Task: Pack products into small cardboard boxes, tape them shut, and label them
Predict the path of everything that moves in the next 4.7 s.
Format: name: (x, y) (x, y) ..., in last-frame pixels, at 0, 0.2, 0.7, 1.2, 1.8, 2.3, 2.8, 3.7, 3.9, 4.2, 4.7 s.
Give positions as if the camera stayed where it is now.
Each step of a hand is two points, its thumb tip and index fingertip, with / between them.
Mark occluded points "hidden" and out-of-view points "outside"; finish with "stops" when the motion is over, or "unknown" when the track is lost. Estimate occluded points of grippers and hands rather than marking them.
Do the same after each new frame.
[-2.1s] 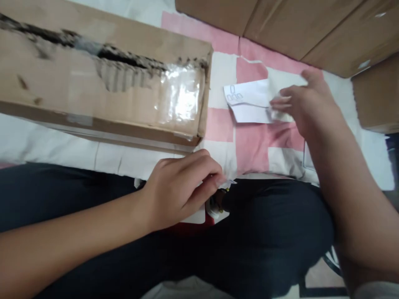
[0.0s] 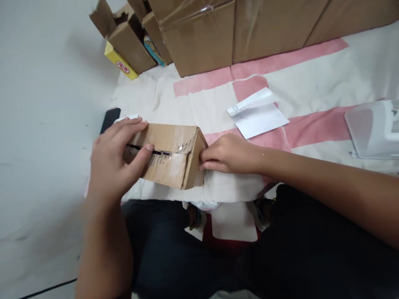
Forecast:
long cardboard box with torn seam: (159, 154) (159, 152) (161, 152) (165, 150) (152, 157) (146, 158) stops
left hand: (151, 144)/(150, 125) (151, 144)/(149, 125) (152, 144)/(154, 126) (148, 145)/(149, 126) (136, 151)/(143, 131) (227, 234)/(244, 240) (255, 234)/(258, 232) outside outside outside outside
right hand: (201, 167)/(208, 167) (200, 168)/(208, 168) (197, 173)/(217, 166) (220, 118)/(233, 131) outside/(384, 103) outside outside outside outside/(395, 120) outside outside

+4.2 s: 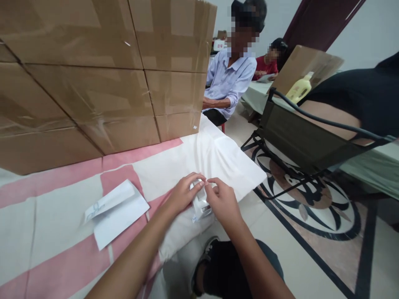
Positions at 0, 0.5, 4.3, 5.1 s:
left hand: (205, 181)/(207, 183) (204, 182)/(206, 182) (197, 184)/(199, 181) (193, 182)/(199, 180)
right hand: (206, 184)/(204, 186) (205, 185)/(202, 185) (209, 180)/(204, 175) (203, 197)/(204, 184)

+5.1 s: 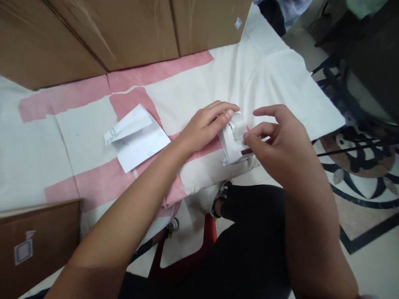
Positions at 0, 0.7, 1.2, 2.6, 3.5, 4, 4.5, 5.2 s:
strip of clear tape: hidden hidden hidden (258, 183) (246, 169) (244, 169) (246, 170) (265, 180)
left hand: (235, 112)/(242, 113) (249, 171)/(272, 107) (245, 171)/(267, 107) (240, 167)/(263, 108) (252, 159)/(265, 103) (244, 153)/(264, 104) (243, 158)/(261, 109) (262, 167)/(269, 119)
right hand: (245, 138)/(251, 117) (251, 141)/(258, 130) (267, 167)/(266, 155) (270, 193)/(265, 192) (251, 182)/(244, 182) (250, 181)/(244, 182) (251, 180)/(241, 178) (277, 193)/(257, 190)

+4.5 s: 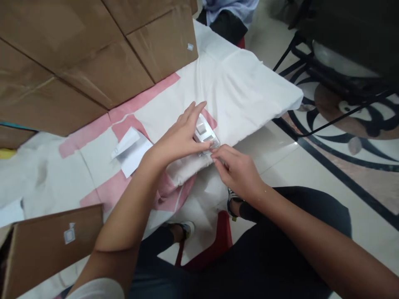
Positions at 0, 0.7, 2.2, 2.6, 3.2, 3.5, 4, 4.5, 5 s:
strip of clear tape: (212, 153) (217, 154) (203, 139) (212, 148) (201, 120) (197, 117) (208, 172) hidden hidden
right hand: (217, 159)/(210, 160) (227, 162)/(215, 164) (216, 146)/(200, 150) (217, 156)/(208, 156) (208, 122)/(200, 125) (208, 117)/(198, 120) (210, 174)/(209, 179) unknown

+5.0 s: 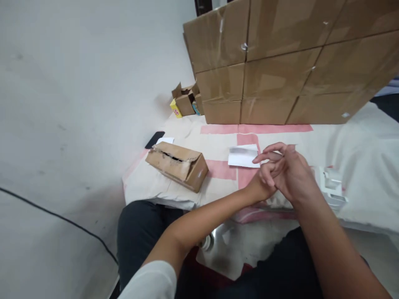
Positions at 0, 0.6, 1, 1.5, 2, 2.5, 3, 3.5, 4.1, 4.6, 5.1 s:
long cardboard box with torn seam: (177, 164) (177, 164) (177, 164) (177, 164) (173, 162) (172, 166) (170, 167) (167, 167) (166, 165) (164, 165) (162, 165)
strip of clear tape: hidden (166, 204) (161, 203) (161, 211) (138, 171) (157, 151) (160, 153) (163, 156) (161, 156) (160, 157) (158, 158)
right hand: (284, 146)/(266, 155) (150, 209)/(156, 180) (148, 211)/(149, 184) (152, 223)/(153, 197) (175, 175)/(170, 163) stops

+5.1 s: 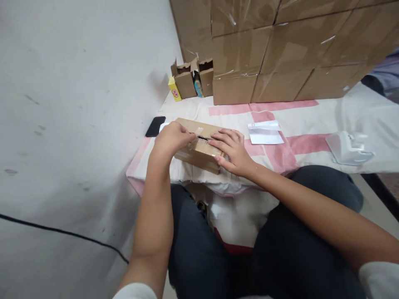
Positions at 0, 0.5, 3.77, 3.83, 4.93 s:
long cardboard box with torn seam: (197, 145) (197, 146) hidden (188, 146) (188, 146)
white label sheet: (265, 133) (265, 133) (261, 134) (259, 132) (282, 171)
right hand: (214, 156)/(207, 144) (214, 157)/(207, 144) (261, 130)/(259, 128) (259, 130)/(257, 131) (279, 169)/(278, 180)

